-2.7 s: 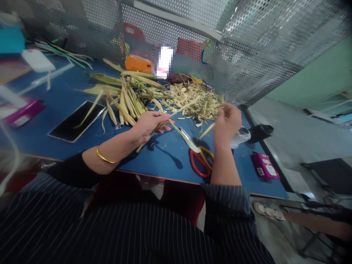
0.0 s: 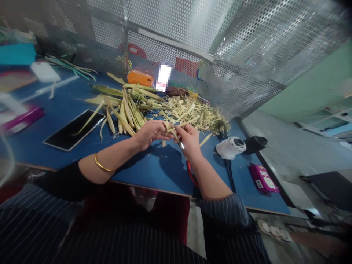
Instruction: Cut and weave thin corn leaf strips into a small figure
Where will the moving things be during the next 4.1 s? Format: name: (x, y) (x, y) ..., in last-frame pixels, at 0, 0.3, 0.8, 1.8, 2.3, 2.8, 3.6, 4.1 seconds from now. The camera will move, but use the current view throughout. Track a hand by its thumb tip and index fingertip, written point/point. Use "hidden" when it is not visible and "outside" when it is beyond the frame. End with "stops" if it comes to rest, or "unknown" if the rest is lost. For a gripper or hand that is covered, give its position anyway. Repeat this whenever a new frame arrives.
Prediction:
left hand: (170, 132)/(172, 130) (171, 125)/(168, 125) (171, 131)/(170, 131) (171, 124)/(167, 126) (171, 126)/(162, 127) (171, 128)/(166, 130) (167, 128)/(165, 130) (168, 130)/(166, 131)
right hand: (175, 126)/(178, 130) (171, 127)/(171, 131) (170, 132)/(165, 130) (171, 132)/(171, 134) (184, 121)/(181, 123) (178, 129)/(179, 139) (174, 132)/(175, 139) (174, 132)/(174, 139)

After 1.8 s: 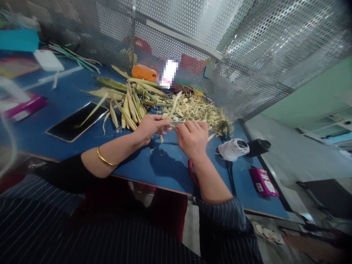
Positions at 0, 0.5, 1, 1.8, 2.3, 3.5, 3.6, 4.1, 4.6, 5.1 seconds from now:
left hand: (176, 121)/(171, 123) (175, 123)/(166, 124) (175, 125)/(170, 127) (171, 126)/(169, 127) (172, 127)/(169, 128) (173, 127)/(171, 131) stops
right hand: (175, 129)/(175, 131) (189, 119)/(186, 121) (183, 126)/(183, 137) (178, 129)/(179, 137) (179, 130)/(178, 136) (178, 132)/(177, 138) (178, 132)/(178, 138) (177, 134)/(177, 138) stops

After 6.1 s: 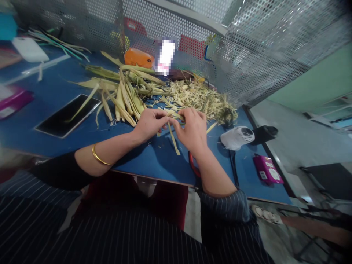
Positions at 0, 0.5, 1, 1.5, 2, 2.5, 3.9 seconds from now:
woven corn leaf strips: (171, 116) (171, 119) (177, 132) (179, 142) (176, 130) (169, 121) (170, 111)
left hand: (170, 119)/(170, 124) (170, 124)/(173, 128) (176, 137)/(175, 142) (178, 147)/(173, 150) (182, 138)/(176, 143) (176, 119)/(171, 124) (173, 112)/(172, 112)
right hand: (173, 118)/(178, 118) (176, 117)/(177, 117) (175, 118)/(180, 124) (196, 103)/(191, 113) (190, 108)/(185, 105) (181, 116)/(179, 117) (169, 121)/(171, 128)

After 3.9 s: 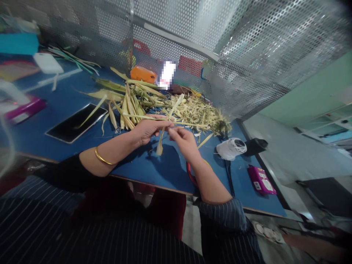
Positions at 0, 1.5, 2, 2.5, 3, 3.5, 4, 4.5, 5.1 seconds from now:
woven corn leaf strips: (171, 122) (177, 131) (179, 133) (177, 138) (179, 141) (174, 123) (171, 123) (170, 123) (177, 133)
left hand: (174, 123)/(173, 123) (179, 131)/(178, 135) (181, 136)/(179, 138) (177, 141)/(175, 146) (182, 145)/(175, 151) (177, 124)/(175, 124) (177, 126)/(175, 123) (176, 126)/(174, 123) (178, 133)/(175, 137)
right hand: (170, 130)/(171, 137) (181, 124)/(177, 128) (185, 122)/(182, 128) (180, 127)/(180, 131) (176, 128)/(179, 133) (179, 128)/(178, 134) (169, 133)/(170, 142) (167, 136)/(170, 144) (182, 124)/(181, 128)

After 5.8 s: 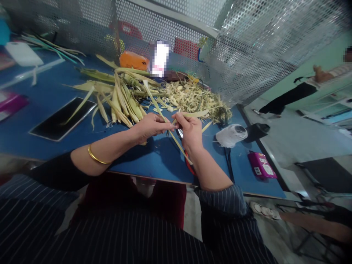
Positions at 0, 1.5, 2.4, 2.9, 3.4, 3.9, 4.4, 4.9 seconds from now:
woven corn leaf strips: (173, 124) (168, 117) (170, 118) (172, 124) (170, 125) (170, 127) (167, 116) (169, 109)
left hand: (176, 128)/(172, 132) (170, 115)/(164, 120) (171, 117)/(167, 124) (173, 126)/(167, 130) (174, 131)/(164, 138) (175, 135)/(166, 141) (170, 115)/(167, 119) (169, 108)/(168, 106)
right hand: (176, 113)/(174, 117) (177, 113)/(171, 118) (177, 112)/(175, 118) (178, 113)/(179, 125) (171, 120)/(172, 124) (173, 117)/(175, 123) (170, 121)/(171, 127) (178, 117)/(177, 120)

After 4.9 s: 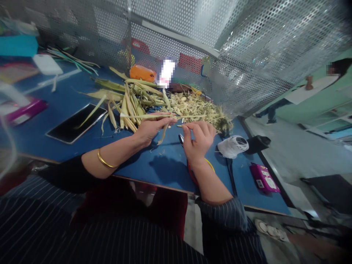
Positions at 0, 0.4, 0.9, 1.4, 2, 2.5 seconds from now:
woven corn leaf strips: (175, 119) (178, 119) (170, 124) (168, 123) (170, 123) (177, 121)
left hand: (175, 118)/(174, 116) (175, 126)/(180, 119) (174, 121)/(172, 124) (172, 121)/(170, 123) (174, 118)/(174, 124) (145, 100)/(149, 97)
right hand: (184, 127)/(182, 129) (178, 125)/(176, 133) (172, 131)/(174, 138) (172, 132)/(174, 141) (172, 131)/(173, 134) (186, 125)/(181, 128)

